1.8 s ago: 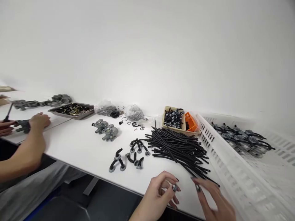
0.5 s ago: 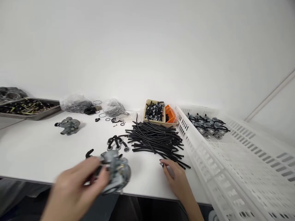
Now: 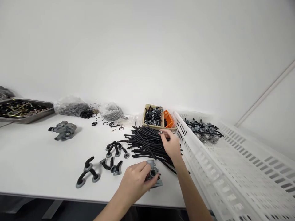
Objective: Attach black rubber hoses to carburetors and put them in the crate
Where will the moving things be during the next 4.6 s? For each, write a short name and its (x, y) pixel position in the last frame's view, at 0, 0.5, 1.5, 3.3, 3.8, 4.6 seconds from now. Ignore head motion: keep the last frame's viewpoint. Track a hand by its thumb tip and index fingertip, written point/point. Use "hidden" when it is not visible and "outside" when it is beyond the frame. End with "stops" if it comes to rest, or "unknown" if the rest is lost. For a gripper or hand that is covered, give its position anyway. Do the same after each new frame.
grey metal carburetor: (152, 174) (153, 172) (155, 169) stops
black elbow fitting with metal cap: hidden (154, 117) (166, 163) (161, 158) stops
left hand: (154, 171)/(148, 179) (155, 174)/(150, 158) (161, 180)/(151, 154) (158, 172)/(155, 159) stops
right hand: (162, 133)/(158, 131) (152, 113)/(154, 111) (166, 164)/(160, 156) (163, 157)/(158, 152) stops

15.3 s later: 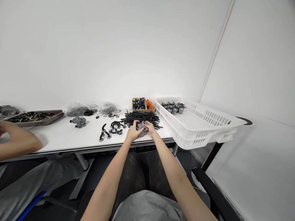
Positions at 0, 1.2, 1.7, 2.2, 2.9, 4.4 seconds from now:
black rubber hose: hidden hidden hidden hidden (144, 116) (165, 138)

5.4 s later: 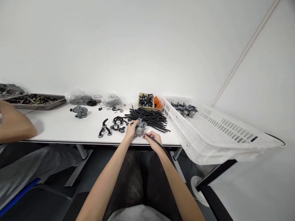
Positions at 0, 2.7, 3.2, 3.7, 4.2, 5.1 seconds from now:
black rubber hose: (160, 145) (133, 125) (142, 129) stops
right hand: (144, 135)/(145, 136) (146, 131)/(151, 119) (149, 126)/(148, 124) (143, 129)/(142, 129) (144, 128)/(143, 126) (144, 127)/(144, 125)

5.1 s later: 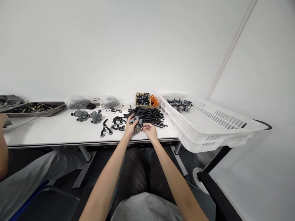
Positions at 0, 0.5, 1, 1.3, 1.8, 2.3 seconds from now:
grey metal carburetor: (137, 124) (139, 126) (138, 127) (137, 131) stops
black rubber hose: (140, 127) (139, 128) (138, 129) (138, 134) (136, 135) (139, 134)
left hand: (136, 118)/(135, 115) (139, 119)/(139, 116) (135, 117)/(137, 117) (135, 118)/(140, 120) (138, 119)/(143, 124) (135, 116)/(142, 122)
right hand: (142, 125)/(142, 123) (140, 128)/(142, 120) (142, 126)/(144, 120) (143, 118)/(141, 116) (140, 117)/(138, 118) (155, 117)/(151, 117)

